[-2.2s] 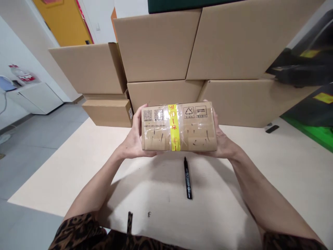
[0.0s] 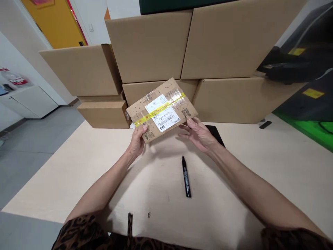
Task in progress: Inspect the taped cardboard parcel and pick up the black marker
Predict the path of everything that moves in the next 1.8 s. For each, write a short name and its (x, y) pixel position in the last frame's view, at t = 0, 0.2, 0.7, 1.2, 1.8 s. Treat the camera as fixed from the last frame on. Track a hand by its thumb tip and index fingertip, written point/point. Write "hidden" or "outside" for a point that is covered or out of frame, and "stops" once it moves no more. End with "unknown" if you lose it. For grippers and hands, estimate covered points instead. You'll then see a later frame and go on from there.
cardboard parcel with yellow tape: (162, 111) (158, 113) (164, 120) (168, 124) (169, 124)
black marker: (186, 177) (186, 177) (185, 176) (241, 141) (227, 142)
left hand: (149, 125)/(149, 119) (147, 125)/(147, 121) (152, 129)/(150, 125) (158, 132)/(153, 123) (159, 132)/(154, 123)
right hand: (185, 118)/(185, 118) (187, 143)/(182, 141) (190, 171)/(186, 178) (213, 134)/(219, 139) (204, 134)/(204, 137)

